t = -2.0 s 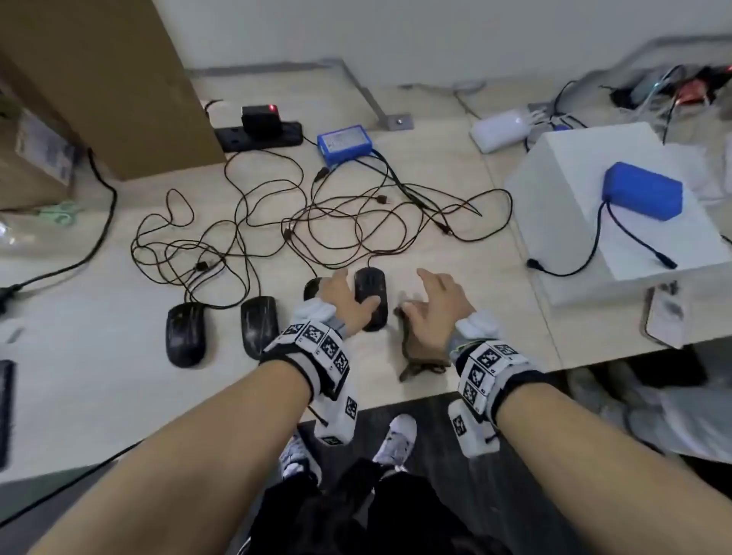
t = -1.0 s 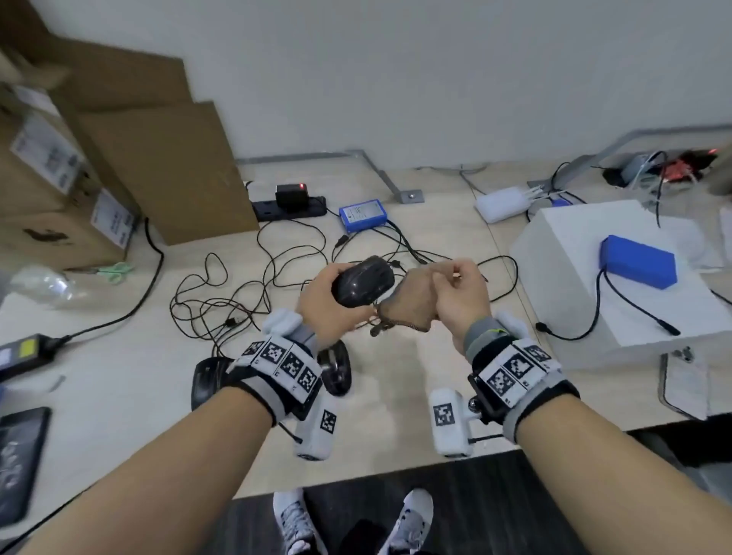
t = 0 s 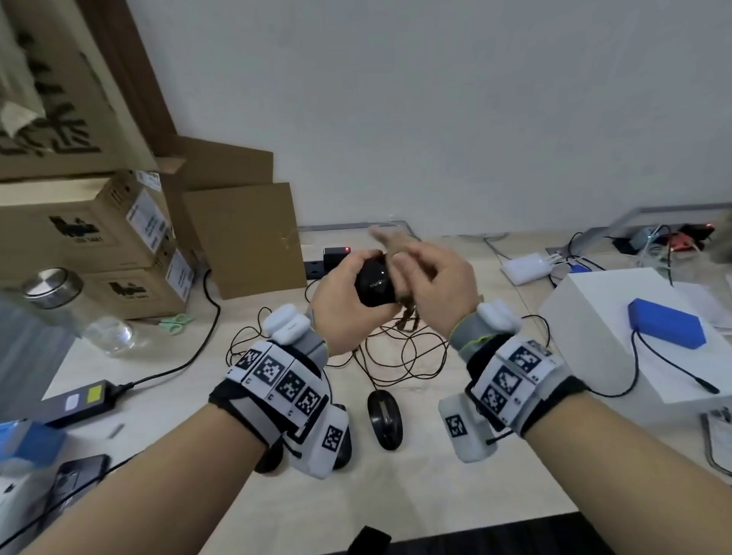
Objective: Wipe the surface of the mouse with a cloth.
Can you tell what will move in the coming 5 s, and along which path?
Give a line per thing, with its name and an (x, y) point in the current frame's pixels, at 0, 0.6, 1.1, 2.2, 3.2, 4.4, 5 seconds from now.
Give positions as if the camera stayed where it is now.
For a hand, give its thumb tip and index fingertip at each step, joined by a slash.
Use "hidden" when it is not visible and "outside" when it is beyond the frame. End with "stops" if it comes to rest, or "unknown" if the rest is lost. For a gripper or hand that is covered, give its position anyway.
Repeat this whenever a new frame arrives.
black wired mouse: (375, 281) (391, 258) (392, 246) (391, 238) (408, 243) (401, 236) (408, 229)
brown cloth: (397, 257) (447, 244) (435, 221) (468, 223) (450, 215) (437, 198) (470, 197)
left hand: (400, 303)/(383, 264) (398, 290)/(380, 241) (413, 261)/(396, 240) (384, 241)/(377, 239) (390, 232)/(404, 224) (402, 222)/(410, 203) (397, 228)/(396, 206)
right hand: (397, 254)/(392, 248) (463, 223)/(449, 233) (442, 224)/(433, 214) (487, 202)/(467, 221) (445, 212)/(443, 224) (429, 212)/(436, 196) (468, 187)/(463, 190)

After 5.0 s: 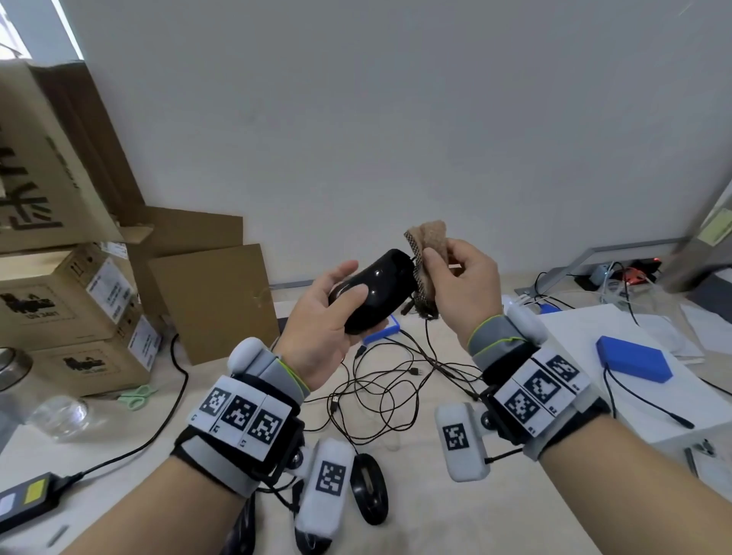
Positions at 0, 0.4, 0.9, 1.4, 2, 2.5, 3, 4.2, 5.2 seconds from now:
black wired mouse: (373, 291) (351, 306) (357, 300) (372, 284) (372, 289) (371, 285) (356, 298) (366, 297) (366, 278)
brown cloth: (427, 261) (370, 288) (385, 275) (416, 254) (404, 251) (433, 254) (374, 270) (361, 283) (401, 239)
left hand: (362, 291)/(361, 268) (377, 309)/(377, 303) (372, 309)/(375, 297) (353, 272)/(375, 275) (352, 272)/(365, 291) (361, 277)/(380, 285) (353, 265)/(372, 264) (324, 245)/(392, 281) (388, 293)/(377, 271)
right hand: (427, 248)/(424, 250) (367, 295)/(368, 277) (385, 279)/(389, 281) (416, 251)/(416, 248) (401, 260)/(398, 257) (446, 241)/(430, 243) (370, 291)/(371, 269) (366, 301)/(363, 276) (403, 252)/(405, 230)

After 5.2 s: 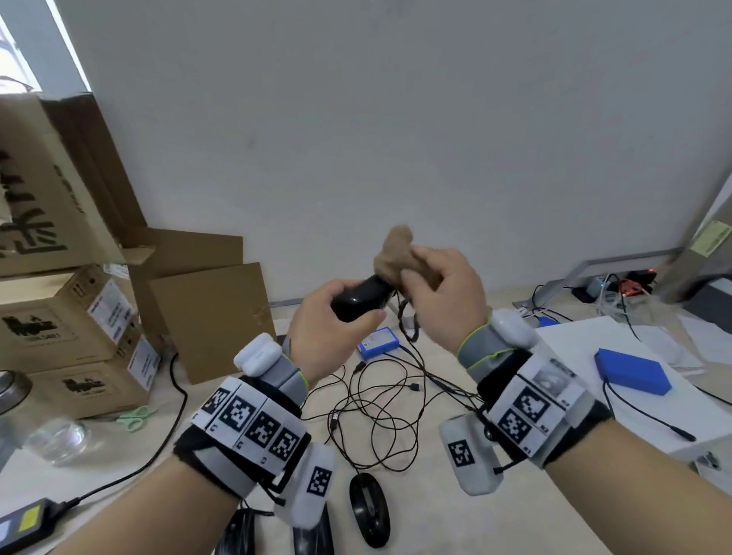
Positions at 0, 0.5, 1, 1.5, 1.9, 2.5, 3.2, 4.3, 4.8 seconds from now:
black wired mouse: (363, 298) (356, 308) (369, 294) (359, 319) (369, 297) (368, 318) (369, 307) (364, 301) (356, 323)
brown cloth: (397, 259) (367, 281) (413, 264) (363, 285) (402, 267) (398, 276) (399, 266) (355, 318) (370, 294)
left hand: (385, 311)/(374, 290) (374, 319)/(377, 319) (354, 284)/(371, 294) (333, 264)/(378, 277) (346, 270)/(365, 286) (355, 287)/(385, 308) (350, 286)/(378, 307) (366, 293)/(377, 300) (341, 295)/(376, 313)
right hand: (399, 271)/(401, 250) (377, 281)/(378, 287) (423, 257)/(419, 251) (364, 302)/(359, 285) (403, 257)/(404, 254) (406, 266)/(404, 271) (406, 282)/(398, 272) (346, 324)/(338, 294) (370, 308)/(361, 296)

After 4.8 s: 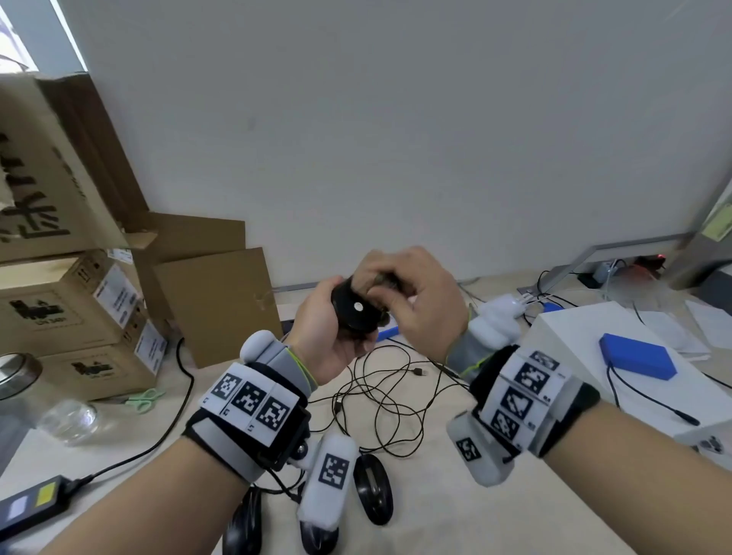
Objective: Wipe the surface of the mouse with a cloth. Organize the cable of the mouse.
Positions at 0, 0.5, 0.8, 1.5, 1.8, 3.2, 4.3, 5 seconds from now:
black wired mouse: (358, 306) (374, 300) (366, 312) (362, 294) (359, 292) (362, 337) (392, 351) (401, 538)
brown cloth: (372, 276) (402, 263) (375, 289) (394, 290) (387, 285) (363, 310) (430, 326) (455, 269)
left hand: (343, 278)/(378, 296) (354, 281)/(385, 299) (367, 274)/(389, 284) (342, 273)/(359, 302) (344, 274)/(357, 302) (330, 272)/(391, 294) (392, 373)/(406, 334) outside/(403, 527)
right hand: (372, 289)/(363, 278) (396, 266)/(386, 256) (364, 295)/(356, 279) (373, 291)/(373, 286) (372, 282)/(369, 281) (361, 318)/(350, 313) (411, 321)/(407, 326) (434, 272)/(438, 269)

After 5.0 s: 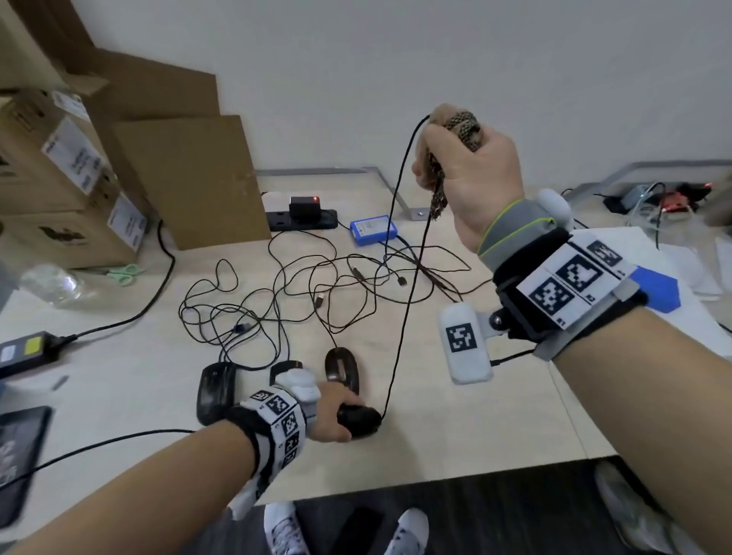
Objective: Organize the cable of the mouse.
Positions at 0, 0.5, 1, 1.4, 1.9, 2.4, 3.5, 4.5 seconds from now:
black wired mouse: (357, 420) (368, 440) (361, 443) stops
brown cloth: (454, 143) (434, 242) (434, 242) (456, 174) (462, 143) (449, 142) (424, 190) (410, 206)
left hand: (352, 437)/(364, 411) (375, 435)/(368, 401) (409, 273)/(400, 261) (378, 328)/(371, 328) (358, 338)/(364, 312) (377, 277)/(373, 290) (364, 292)/(353, 306) (375, 237)/(376, 254)
right hand: (428, 147)/(432, 139) (414, 232)/(412, 228) (421, 224)/(423, 225) (434, 154)/(444, 154) (440, 122)/(445, 128) (430, 122)/(438, 121) (412, 170)/(413, 176) (398, 182)/(400, 186)

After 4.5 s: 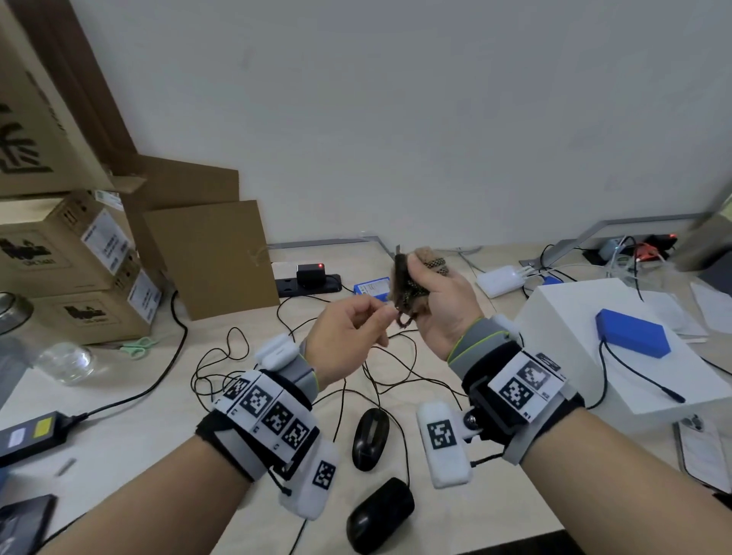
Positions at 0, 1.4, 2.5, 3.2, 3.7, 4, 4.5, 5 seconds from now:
black wired mouse: (380, 515) (380, 515) (380, 515) (380, 515) (380, 515) (380, 515) (380, 515) (389, 502)
brown cloth: (417, 278) (394, 280) (409, 277) (397, 278) (385, 276) (382, 275) (428, 285) (416, 382)
left hand: (389, 307)/(390, 321) (375, 283)/(368, 315) (359, 276)/(365, 299) (376, 302)/(363, 318) (343, 268)/(353, 284) (363, 289)/(352, 303) (358, 342)/(352, 368) (397, 545)/(376, 487)
right hand: (406, 259)/(408, 262) (373, 264)/(372, 269) (429, 239)/(403, 253) (383, 273)/(385, 278) (410, 244)/(375, 257) (362, 262)/(360, 273) (412, 271)/(413, 275) (393, 388)/(406, 381)

